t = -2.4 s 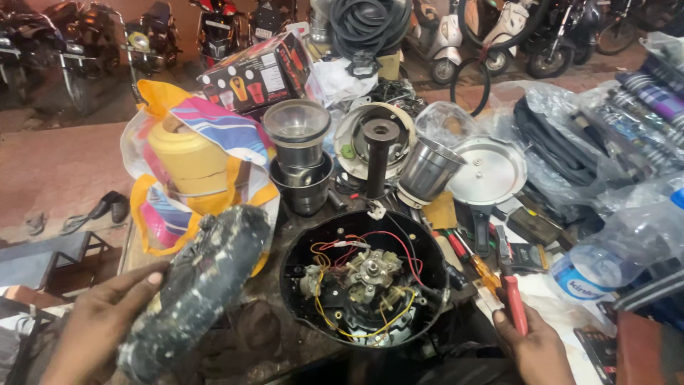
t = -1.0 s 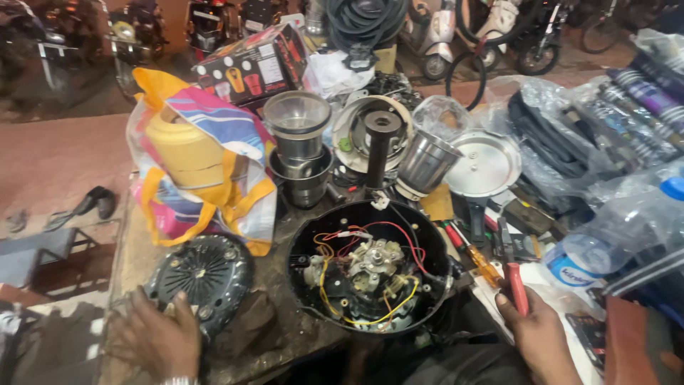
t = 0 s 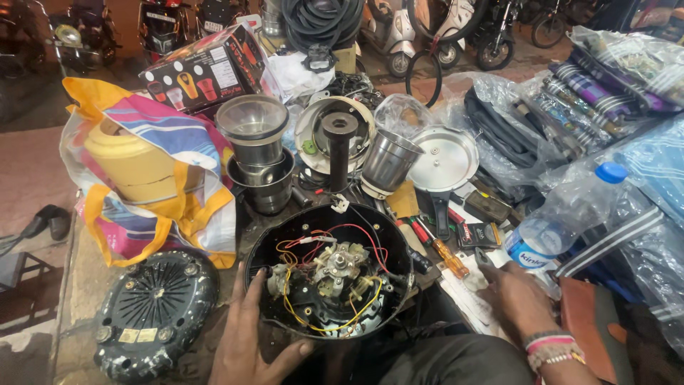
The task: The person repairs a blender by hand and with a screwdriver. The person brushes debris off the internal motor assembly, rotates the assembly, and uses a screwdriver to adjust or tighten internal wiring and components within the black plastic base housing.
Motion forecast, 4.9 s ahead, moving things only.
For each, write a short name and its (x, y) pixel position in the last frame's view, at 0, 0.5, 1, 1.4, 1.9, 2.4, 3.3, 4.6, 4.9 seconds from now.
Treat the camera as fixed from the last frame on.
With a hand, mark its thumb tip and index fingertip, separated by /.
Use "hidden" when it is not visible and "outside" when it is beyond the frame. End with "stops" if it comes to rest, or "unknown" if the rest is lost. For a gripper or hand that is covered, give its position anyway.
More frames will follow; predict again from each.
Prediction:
black blender housing with motor and wires: (329, 273) (331, 270) (346, 267) (351, 268) (351, 265) (344, 268) stops
red-handled pliers: (487, 267) (487, 260) (503, 296) stops
left hand: (308, 345)/(255, 271) (315, 341)/(250, 274) (344, 333)/(269, 282) (309, 242)/(297, 232) (333, 198)/(325, 193) (329, 184)/(326, 180) (314, 175)/(316, 172) (220, 287)/(227, 294) (272, 277)/(264, 268)
right hand: (480, 296)/(481, 272) (474, 277)/(479, 269) (443, 288)/(444, 275) (437, 297)/(443, 274) (437, 294)/(440, 272) (440, 289)/(443, 272) (329, 206)/(332, 194) (431, 296)/(431, 277) (430, 295)/(431, 279)

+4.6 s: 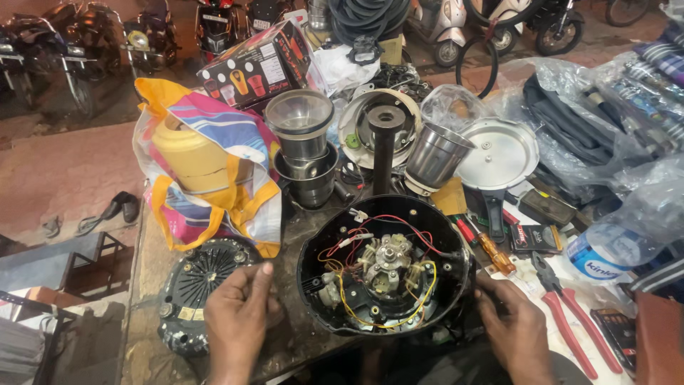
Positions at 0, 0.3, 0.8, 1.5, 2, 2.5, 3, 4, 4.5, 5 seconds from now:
black blender housing with motor and wires: (383, 265) (385, 264) (386, 265) (382, 265) (376, 261) (362, 264) (353, 276) (356, 275) (329, 288) (357, 275)
black power plug with cord: hidden hidden hidden hidden hidden (464, 253) (473, 251) (480, 234) stops
left hand: (268, 272)/(273, 279) (315, 266)/(308, 257) (333, 276)/(323, 271) (284, 244)/(277, 259) (296, 258)/(310, 250) (282, 254)/(280, 249) (279, 259)/(286, 254) (274, 266)/(284, 265) (252, 306)/(256, 290) (278, 270)/(285, 256)
right hand: (479, 296)/(479, 276) (478, 295)/(479, 279) (476, 295)/(477, 282) (481, 286)/(484, 271) (454, 309)/(447, 277) (473, 268)/(467, 252) (467, 257)/(475, 242) (496, 249)/(495, 238) (479, 257)/(478, 246) (479, 257)/(478, 246)

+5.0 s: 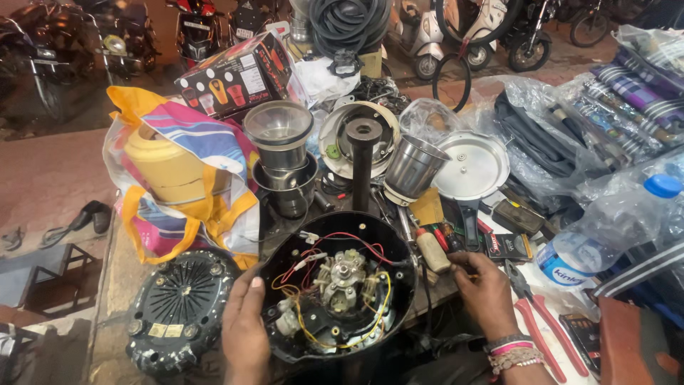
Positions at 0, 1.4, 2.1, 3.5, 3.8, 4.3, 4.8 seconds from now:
black blender housing with motor and wires: (335, 287) (364, 276) (365, 273) (358, 275) (365, 273) (369, 267) (362, 267)
dark-handled cleaning brush: hidden hidden hidden (578, 312) (520, 301) (476, 226) (412, 255)
left hand: (253, 282)/(261, 268) (310, 286)/(289, 269) (308, 283)/(288, 268) (300, 282)/(286, 267) (307, 273)/(291, 257) (306, 250)/(295, 234) (298, 247)/(300, 238)
right hand: (454, 267)/(453, 255) (483, 227)/(487, 214) (497, 208)/(502, 203) (566, 260)/(576, 248) (495, 298)/(505, 290) (462, 238)/(465, 215) (413, 272)/(407, 254)

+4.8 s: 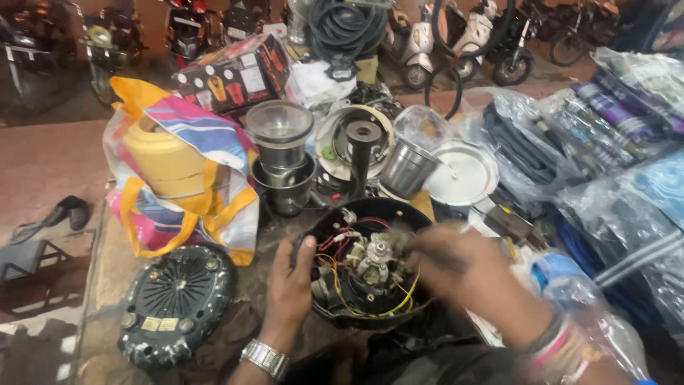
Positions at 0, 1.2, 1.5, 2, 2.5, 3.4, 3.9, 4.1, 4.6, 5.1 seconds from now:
dark-handled cleaning brush: (422, 249) (403, 251) (407, 258) (389, 248) (371, 218) (384, 247) (363, 252) (380, 244) (414, 241) (441, 218)
left hand: (312, 241)/(310, 233) (325, 247)/(314, 228) (313, 244)/(305, 235) (307, 243)/(301, 235) (303, 242)/(309, 237) (310, 251)/(304, 243) (305, 243)/(310, 236) (306, 244)/(308, 237) (303, 247)/(305, 239) (308, 243)/(311, 239)
right hand: (423, 265)/(417, 248) (386, 286)/(392, 269) (395, 285)/(390, 270) (385, 273)/(385, 266) (346, 221)/(352, 217) (356, 278)/(351, 267) (351, 267)/(350, 256) (366, 262)/(360, 257) (413, 263)/(417, 262) (424, 223)/(424, 214)

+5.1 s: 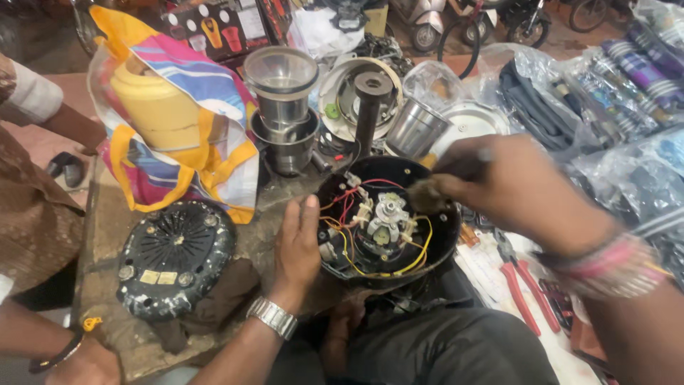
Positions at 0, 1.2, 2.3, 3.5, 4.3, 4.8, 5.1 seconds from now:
dark-handled cleaning brush: (454, 176) (444, 171) (387, 156) (431, 191) (431, 227) (447, 208) (430, 231)
right hand: (435, 181)/(435, 172) (442, 163)/(452, 152) (377, 153)/(379, 143) (446, 163)/(452, 158) (454, 235)/(443, 231) (422, 233)/(415, 228) (451, 242)/(443, 236)

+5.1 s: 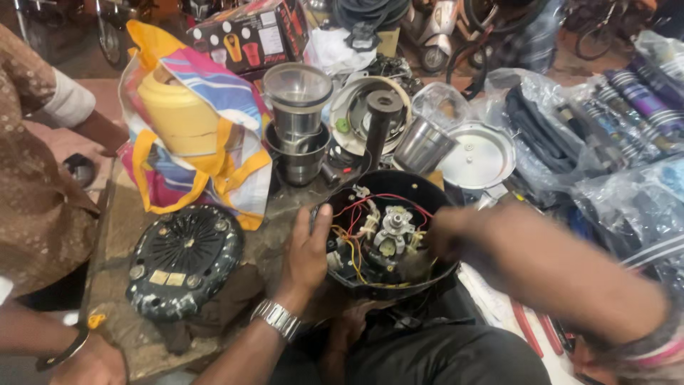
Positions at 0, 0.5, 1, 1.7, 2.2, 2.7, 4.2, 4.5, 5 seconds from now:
dark-handled cleaning brush: (438, 244) (384, 247) (396, 241) (427, 248) (489, 176) (466, 218) (433, 190) (431, 198) (458, 133)
right hand: (457, 255)/(450, 249) (403, 258)/(399, 246) (383, 238)/(384, 226) (426, 263)/(408, 253) (535, 160)/(534, 148) (466, 210)/(477, 199) (443, 189)/(430, 182) (442, 184)/(435, 177) (475, 134)/(472, 111)

